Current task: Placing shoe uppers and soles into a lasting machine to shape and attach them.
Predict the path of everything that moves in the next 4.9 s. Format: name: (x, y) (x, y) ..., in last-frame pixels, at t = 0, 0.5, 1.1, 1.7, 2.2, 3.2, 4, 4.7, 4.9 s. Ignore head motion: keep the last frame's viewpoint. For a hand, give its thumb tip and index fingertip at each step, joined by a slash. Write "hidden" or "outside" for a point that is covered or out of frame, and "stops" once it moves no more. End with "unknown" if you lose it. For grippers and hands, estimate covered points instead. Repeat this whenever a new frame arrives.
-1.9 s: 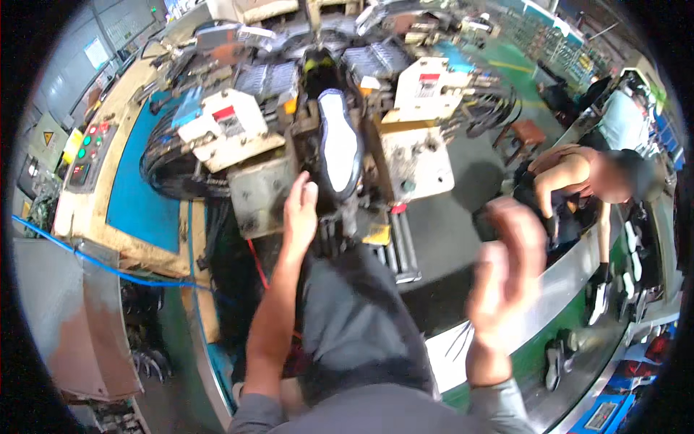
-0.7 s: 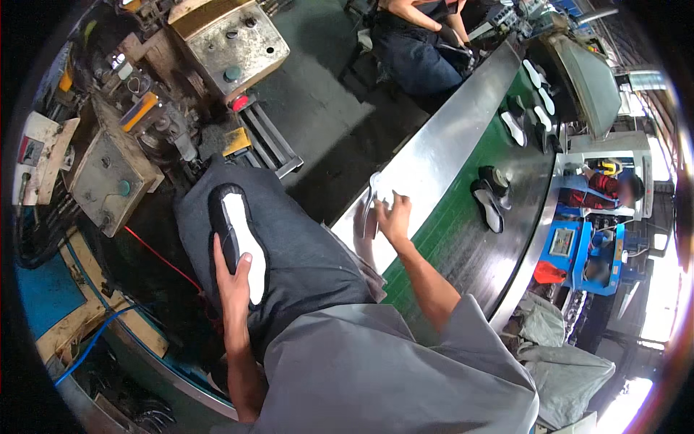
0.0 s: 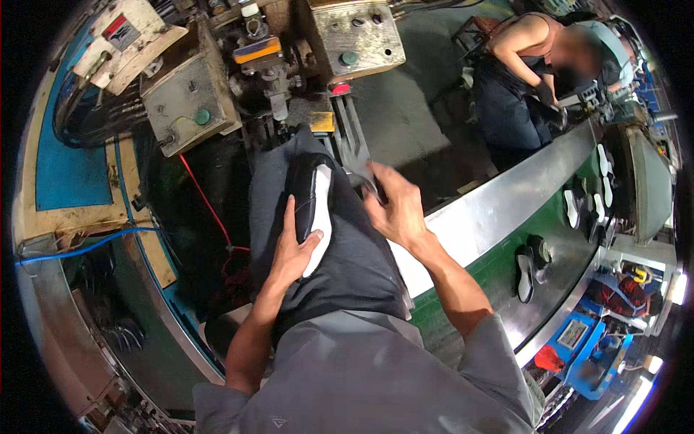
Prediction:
black shoe with white insole: (313, 215) (310, 215) (307, 215) (146, 295) (125, 305) hidden hidden hidden hidden
metal lasting pliers: (363, 187) (324, 171) (315, 170) (339, 176) (356, 164) (429, 238) stops
black shoe with white insole: (525, 273) (525, 273) (525, 273) (525, 273) (525, 273) (525, 273) (490, 280) (329, 242) (329, 243)
left hand: (321, 233)/(291, 197) (316, 236)/(288, 204) (309, 237)/(284, 204) (168, 309)/(143, 308) (144, 319)/(135, 305) (251, 182)/(254, 167) (320, 179)/(327, 161) (309, 178)/(311, 163) (312, 185)/(310, 161)
right hand: (374, 198)/(375, 174) (349, 182)/(348, 171) (343, 178)/(343, 168) (357, 187)/(356, 183) (372, 179)/(374, 176) (491, 277)/(508, 273) (478, 278)/(489, 277) (325, 239)/(342, 179) (323, 233)/(340, 174)

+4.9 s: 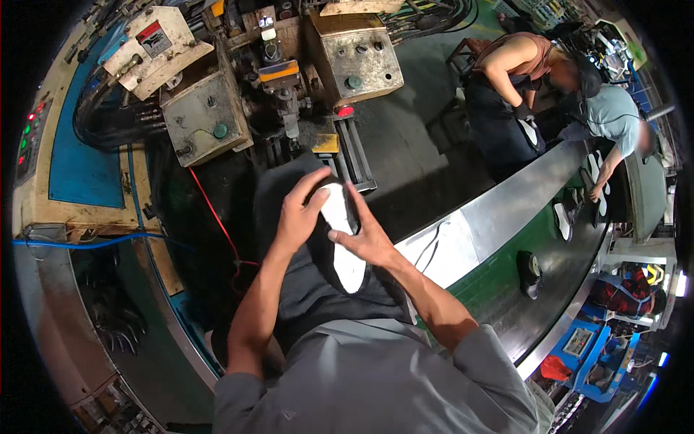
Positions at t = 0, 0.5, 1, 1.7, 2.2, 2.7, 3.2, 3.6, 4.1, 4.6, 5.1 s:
black shoe with white insole: (343, 237) (349, 237) (337, 214) (271, 15) (272, 21) (264, 25) (259, 7) outside outside outside outside
left hand: (324, 192)/(322, 171) (333, 204)/(322, 183) (308, 179)/(309, 173) (289, 167)/(282, 149) (278, 174)/(274, 165) (274, 173)/(272, 166) (274, 175)/(273, 168) (270, 180)/(269, 173) (272, 179)/(271, 170) (265, 170)/(265, 162) (246, 172)/(245, 164)
right hand: (333, 237)/(349, 184) (353, 196)/(352, 183) (356, 270)/(337, 242) (272, 63)/(265, 29) (273, 74)/(266, 38) (257, 84)/(251, 44) (251, 60)/(249, 24) (238, 25)/outside (230, 17)/outside (420, 244)/(428, 228) (515, 288)/(534, 284)

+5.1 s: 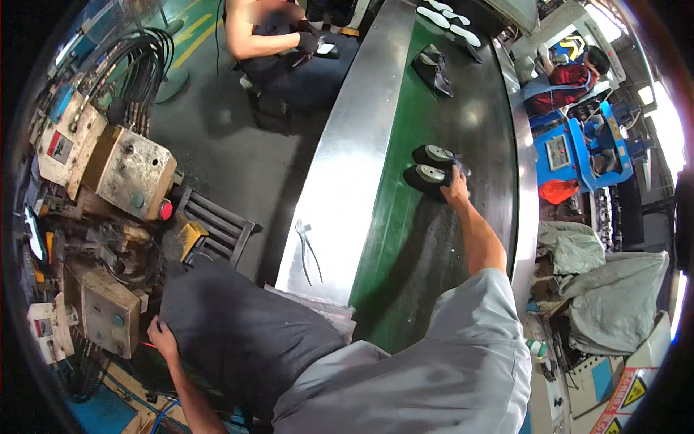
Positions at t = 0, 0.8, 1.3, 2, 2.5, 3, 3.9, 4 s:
black shoe with white insole: (33, 233) (33, 233) (33, 233) (33, 233) (33, 233) (33, 233) (65, 262) (65, 270)
black shoe with white insole: (433, 181) (342, 249) (206, 340) (199, 343) (189, 353) (168, 343) (67, 256) (61, 258)
left hand: (160, 322)/(154, 316) (222, 262)/(212, 236) (171, 311)/(160, 300) (189, 330)/(166, 312) (208, 365)/(161, 340) (183, 354)/(144, 328) (60, 267)/(62, 252) (62, 279)/(61, 260)
right hand: (441, 186)/(457, 165) (363, 229)/(342, 232) (212, 339)/(190, 293) (231, 352)/(215, 304) (236, 331)/(203, 302) (216, 336)/(179, 293) (113, 276)/(80, 265) (102, 274)/(70, 265)

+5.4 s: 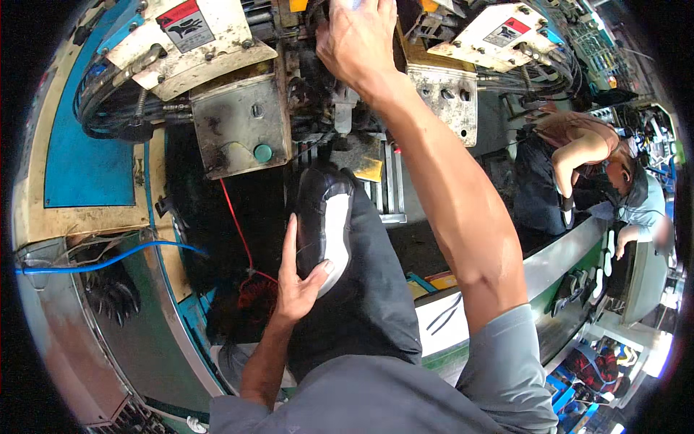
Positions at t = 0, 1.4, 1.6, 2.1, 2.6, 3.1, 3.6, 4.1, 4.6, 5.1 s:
black shoe with white insole: (326, 230) (150, 349) (149, 349) hidden hidden hidden hidden hidden hidden hidden
black shoe with white insole: (347, 11) outside stops
black shoe with white insole: (520, 359) (520, 359) (520, 359) (520, 359) (503, 354) (488, 364) (498, 388) outside (440, 407) (438, 395)
left hand: (328, 265)/(294, 216) (152, 358)/(151, 347) (170, 339)/(164, 333) (304, 236)/(307, 221) (294, 230)/(294, 212) (311, 234)/(313, 216) (466, 300)/(488, 275) (401, 360)/(411, 313) (394, 351)/(410, 327) (377, 275)/(368, 239)
right hand: (332, 19)/outside (438, 227)/(437, 222) (433, 232)/(432, 226) (490, 313)/(490, 309) (492, 359)/(510, 359) (472, 346)/(475, 352) (479, 302)/(446, 296) (381, 329)/(421, 282) (373, 316)/(405, 284) (379, 322)/(392, 273)

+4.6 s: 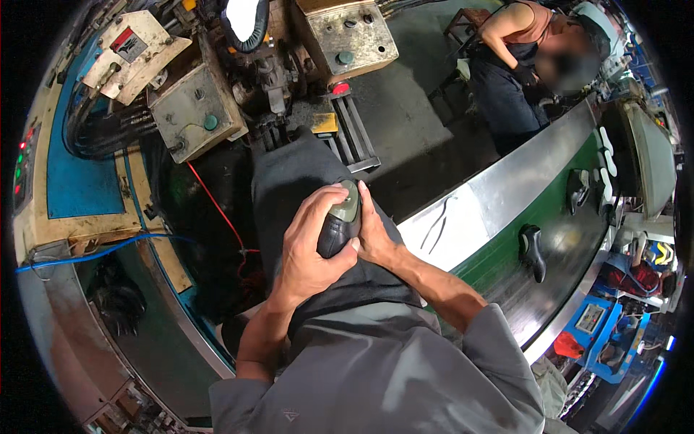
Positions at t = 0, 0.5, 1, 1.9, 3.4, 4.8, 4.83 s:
black shoe with white insole: (245, 20) (245, 20) (245, 20) (208, 42) (285, 180) (177, 332) (174, 336)
black shoe with white insole: (339, 220) (332, 198) (323, 183) outside outside outside outside
left hand: (348, 241)/(344, 195) (313, 172)/(300, 148) (295, 155)/(292, 145) (192, 59)/(213, 44) (271, 193)/(259, 173) (194, 348)/(180, 345) (194, 352)/(184, 351)
right hand: (344, 236)/(357, 183) (333, 222)/(340, 177) (345, 240)/(325, 209) (279, 51)/(261, 10) (219, 13)/outside (319, 193)/(318, 185) (322, 196)/(322, 188)

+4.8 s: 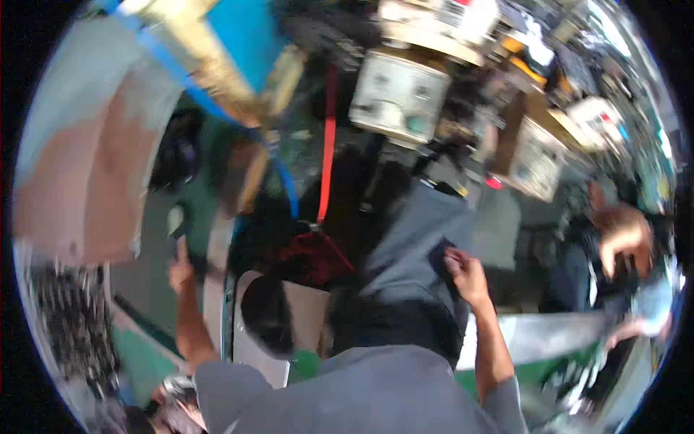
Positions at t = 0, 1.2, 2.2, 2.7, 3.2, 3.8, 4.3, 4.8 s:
black shoe with white insole: (177, 228) hidden (200, 278) (200, 278) hidden hidden hidden hidden
black shoe with white insole: (537, 43) (537, 43) (537, 43) (537, 43) (537, 43) (537, 43) (537, 43) (492, 121)
black shoe with white insole: hidden (505, 398) (496, 270) (483, 290) (452, 259) (434, 238) (547, 233) (534, 96)
left hand: (190, 262)/(179, 251) (438, 228)/(445, 229) (482, 247)/(500, 235) (472, 309)/(497, 276) (448, 217)/(443, 197) (400, 191)/(400, 187) (476, 109)/(467, 98) (447, 118)/(454, 103)
right hand: (448, 259)/(447, 250) (456, 395)/(468, 400) (453, 298)/(491, 264) (431, 294)/(476, 272) (444, 286)/(447, 254) (414, 287)/(416, 254) (479, 279)/(498, 252) (522, 127)/(539, 99)

